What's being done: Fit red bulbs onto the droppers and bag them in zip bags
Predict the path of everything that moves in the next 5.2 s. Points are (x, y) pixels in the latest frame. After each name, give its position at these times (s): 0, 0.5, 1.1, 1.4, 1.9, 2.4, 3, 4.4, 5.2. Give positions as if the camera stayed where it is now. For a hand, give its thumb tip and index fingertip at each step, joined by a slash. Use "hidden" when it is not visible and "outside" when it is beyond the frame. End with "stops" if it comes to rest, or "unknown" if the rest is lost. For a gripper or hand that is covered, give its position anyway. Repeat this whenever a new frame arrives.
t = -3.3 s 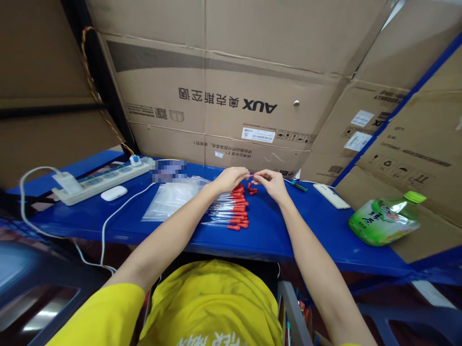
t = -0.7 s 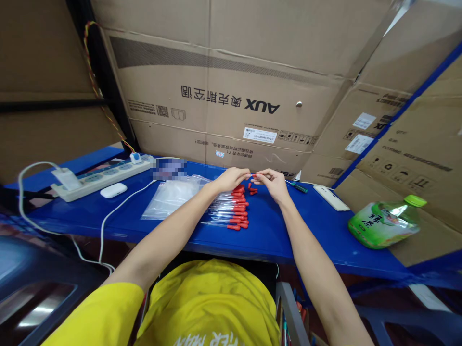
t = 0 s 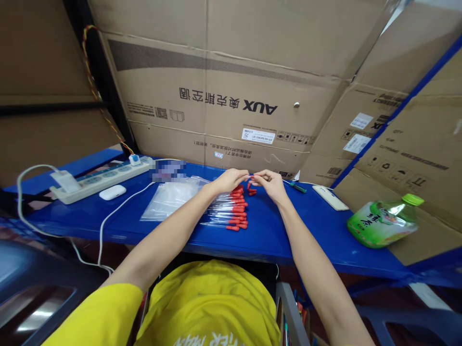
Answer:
red rubber bulb: (255, 177) (254, 177) (254, 176) (252, 178) (241, 182) hidden hidden hidden hidden
clear glass dropper tube: (250, 176) (249, 176) (249, 176) (243, 178) (230, 180) hidden hidden hidden hidden
red rubber bulb: (253, 190) (253, 190) (253, 190) (253, 190) (253, 190) (253, 190) (253, 190) (253, 188) (258, 172)
clear glass dropper tube: hidden hidden hidden hidden hidden hidden hidden (231, 179) (246, 172)
left hand: (249, 177)/(246, 183) (248, 177)/(243, 183) (250, 177)/(245, 184) (245, 174)/(241, 182) (226, 177)/(227, 177) (230, 171)/(232, 170) (230, 171)/(230, 174) (227, 182)/(231, 181) (243, 172)/(243, 177)
right hand: (254, 177)/(254, 177) (252, 178)/(253, 177) (254, 177)/(254, 177) (249, 179)/(249, 178) (241, 180)/(237, 181) (255, 183)/(252, 179) (253, 186)/(250, 183) (254, 193)/(248, 191) (256, 174)/(257, 174)

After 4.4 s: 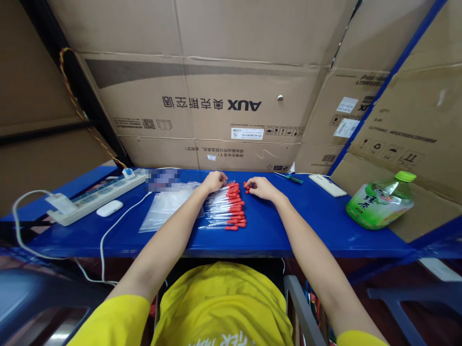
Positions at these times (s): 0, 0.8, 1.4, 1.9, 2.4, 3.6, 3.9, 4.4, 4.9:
red rubber bulb: (248, 186) (250, 170) (248, 169) (248, 170) (247, 172) (247, 173) (246, 173) (246, 173) (249, 171)
clear glass dropper tube: (227, 180) (240, 171) stops
left hand: (223, 183)/(228, 182) (236, 172)/(238, 176) (243, 171)/(243, 177) (243, 173)/(243, 179) (242, 174)/(243, 178) (243, 176)/(242, 179) (243, 176)/(243, 179) (243, 178)/(240, 180) (239, 173)/(238, 180)
right hand: (251, 191)/(244, 190) (249, 172)/(250, 171) (246, 172)/(246, 170) (246, 172)/(246, 171) (245, 172)/(246, 171) (245, 174)/(246, 173) (245, 174)/(245, 174) (244, 177)/(244, 175) (248, 171)/(249, 169)

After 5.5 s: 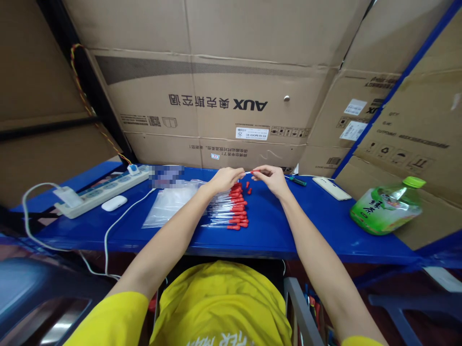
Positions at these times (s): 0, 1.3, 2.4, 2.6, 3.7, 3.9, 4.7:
red rubber bulb: (255, 172) (254, 174) (251, 175) (243, 178) hidden hidden hidden
clear glass dropper tube: (247, 172) (246, 174) (244, 175) (232, 178) hidden hidden hidden
left hand: (244, 175)/(242, 180) (245, 177)/(241, 182) (246, 176)/(241, 183) (233, 165)/(234, 174) (226, 184)/(228, 181) (227, 184)/(230, 183) (227, 178)/(230, 177)
right hand: (253, 174)/(253, 172) (252, 175)/(251, 174) (247, 176)/(248, 175) (240, 178)/(240, 177) (248, 188)/(246, 185) (247, 190)/(246, 184) (247, 191)/(248, 190)

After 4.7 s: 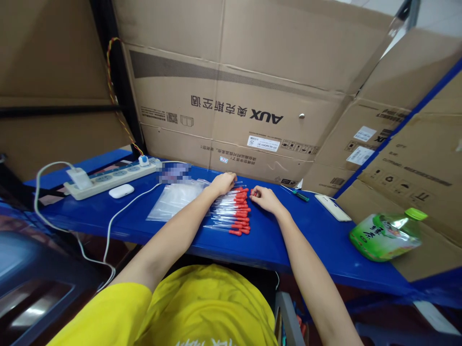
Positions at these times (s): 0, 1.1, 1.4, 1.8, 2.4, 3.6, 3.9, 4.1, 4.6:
red rubber bulb: (253, 194) (261, 179) (261, 178) (260, 180) stops
clear glass dropper tube: (238, 181) (255, 176) (255, 176) (255, 179) stops
left hand: (233, 182)/(236, 182) (252, 178)/(251, 181) (254, 180)/(252, 182) (253, 182)/(252, 184) (254, 183)/(253, 185) (254, 182)/(257, 182) stops
right hand: (252, 198)/(253, 197) (260, 181)/(258, 180) stops

